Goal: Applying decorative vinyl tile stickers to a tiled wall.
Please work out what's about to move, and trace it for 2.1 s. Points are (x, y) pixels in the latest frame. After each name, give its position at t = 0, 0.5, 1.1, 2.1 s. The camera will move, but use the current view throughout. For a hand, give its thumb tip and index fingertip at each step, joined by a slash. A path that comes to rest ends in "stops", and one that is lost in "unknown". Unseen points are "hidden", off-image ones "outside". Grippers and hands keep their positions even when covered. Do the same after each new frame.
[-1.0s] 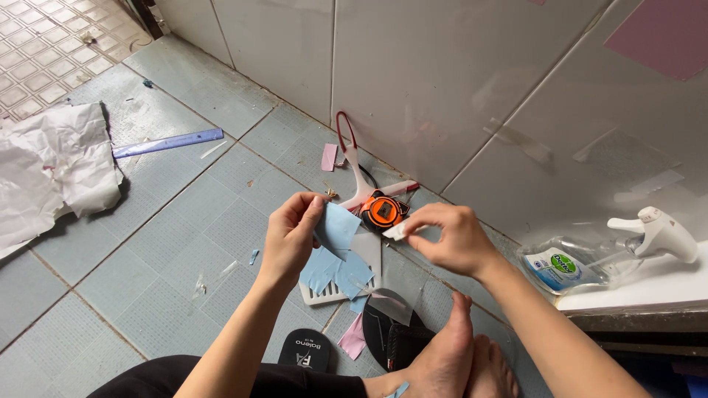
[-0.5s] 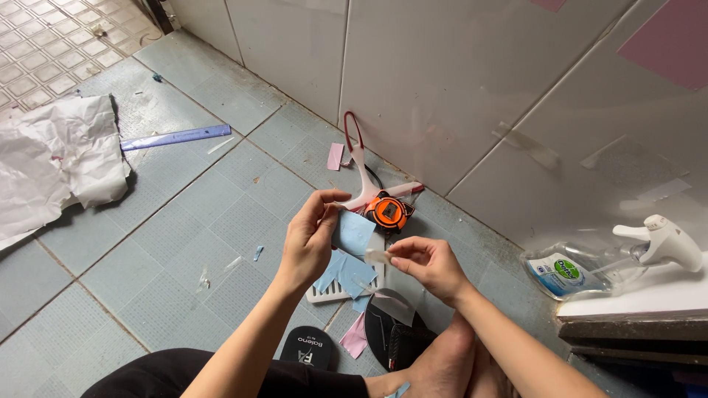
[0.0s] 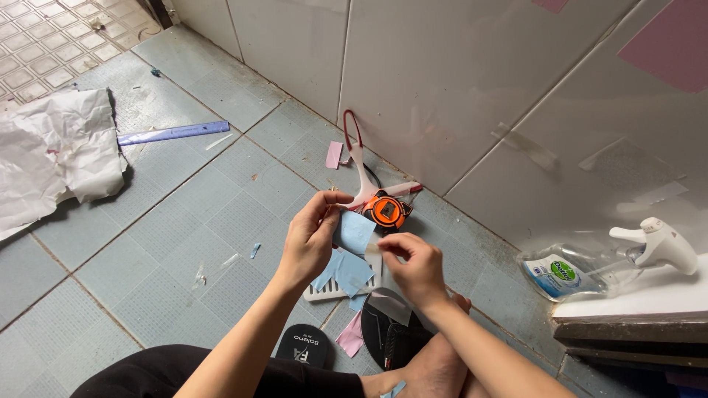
light blue square vinyl sticker: (355, 232) (356, 234) (356, 236) (374, 234)
small white backing paper scrap: (374, 255) (378, 244) (382, 242) (371, 262)
left hand: (336, 209)/(349, 201) (337, 212)/(352, 205) (337, 214)/(353, 206) (354, 221)/(350, 197)
right hand: (384, 250)/(380, 242) (357, 277)/(359, 267) (358, 280)/(358, 262) (381, 227)/(379, 225)

